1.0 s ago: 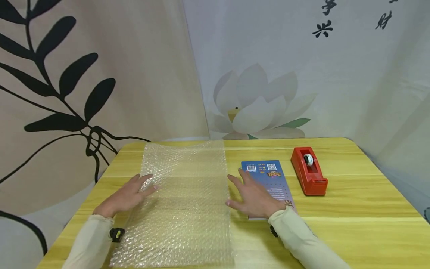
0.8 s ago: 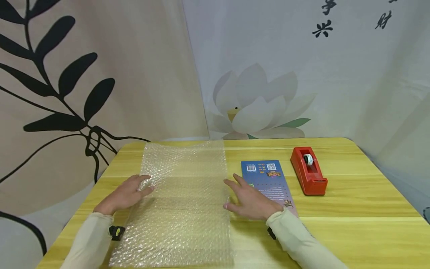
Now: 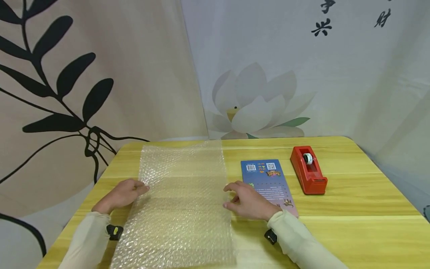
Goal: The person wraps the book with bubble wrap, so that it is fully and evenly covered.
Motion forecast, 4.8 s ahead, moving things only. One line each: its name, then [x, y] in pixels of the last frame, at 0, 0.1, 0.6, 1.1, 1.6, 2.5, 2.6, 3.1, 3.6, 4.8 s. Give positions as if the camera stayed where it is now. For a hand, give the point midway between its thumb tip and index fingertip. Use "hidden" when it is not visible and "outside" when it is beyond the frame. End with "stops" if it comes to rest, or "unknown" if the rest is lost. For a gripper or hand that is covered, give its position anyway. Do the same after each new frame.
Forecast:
left hand: [145, 188] [145, 189] [138, 197] [133, 204] [129, 208] [138, 211] [143, 207] [167, 194] [188, 184] [238, 199]
right hand: [219, 199] [218, 202] [221, 207] [226, 196] [227, 188] [224, 173] [222, 171] [233, 167] [250, 167] [271, 185]

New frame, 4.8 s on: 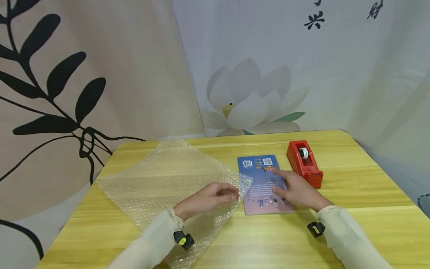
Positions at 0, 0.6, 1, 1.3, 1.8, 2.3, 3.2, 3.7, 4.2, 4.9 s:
blue and pink paperback book: [263, 183] [263, 183] [264, 183] [264, 183] [263, 184] [265, 182] [258, 164] [240, 168] [222, 173] [201, 176]
left hand: [234, 195] [245, 207] [249, 209] [247, 202] [249, 201] [251, 196] [239, 184] [220, 189] [201, 194] [181, 200]
right hand: [268, 181] [271, 190] [273, 190] [273, 190] [274, 191] [276, 189] [270, 172] [251, 176] [234, 181] [213, 185]

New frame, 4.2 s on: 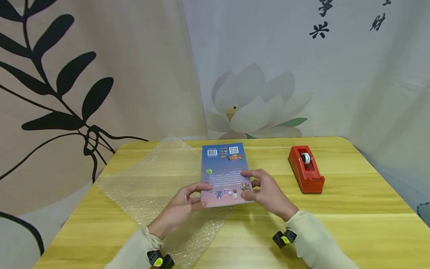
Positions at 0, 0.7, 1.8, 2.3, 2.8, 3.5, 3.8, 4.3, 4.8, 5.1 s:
blue and pink paperback book: [226, 174] [205, 177] [176, 178] [174, 177] [174, 178] [173, 180] stops
left hand: [205, 195] [184, 200] [156, 201] [152, 198] [153, 197] [153, 194] [154, 197] [148, 212] [151, 224] [154, 221]
right hand: [237, 182] [216, 186] [190, 188] [186, 186] [186, 188] [189, 198] [188, 199] [189, 201] stops

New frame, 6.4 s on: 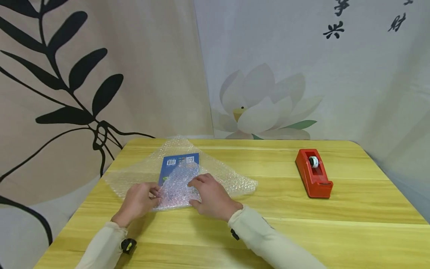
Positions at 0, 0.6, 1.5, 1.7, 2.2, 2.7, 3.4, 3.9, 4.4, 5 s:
left hand: [157, 198] [154, 192] [153, 188] [154, 178] [162, 162] [165, 152] [162, 145] [160, 144] [167, 147] [168, 156]
right hand: [185, 192] [180, 205] [183, 200] [186, 200] [185, 200] stops

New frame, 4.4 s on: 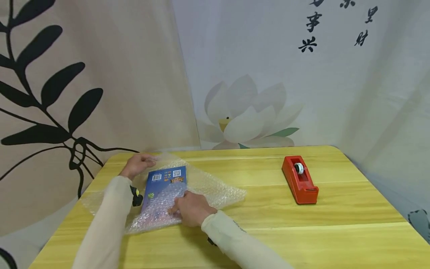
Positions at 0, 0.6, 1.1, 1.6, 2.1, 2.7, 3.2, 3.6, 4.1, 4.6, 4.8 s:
left hand: [152, 160] [153, 169] [153, 181] [152, 184] [152, 189] [155, 195] [157, 195] [158, 192] [138, 187] [92, 197] [94, 195]
right hand: [169, 216] [170, 216] [169, 217] [170, 217] [172, 215] [170, 211] [164, 197] stops

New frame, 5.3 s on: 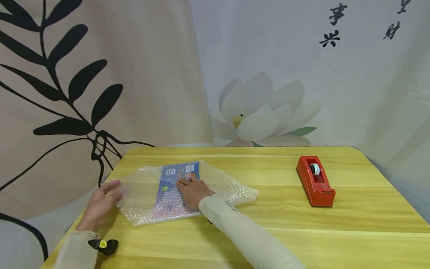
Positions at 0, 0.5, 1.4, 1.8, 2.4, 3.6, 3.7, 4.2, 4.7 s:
clear bubble wrap sheet: [179, 192] [180, 191] [188, 191] [189, 190] stops
left hand: [118, 186] [120, 172] [167, 164] [182, 171] [187, 174] [185, 184] [186, 184] [186, 184] [178, 183]

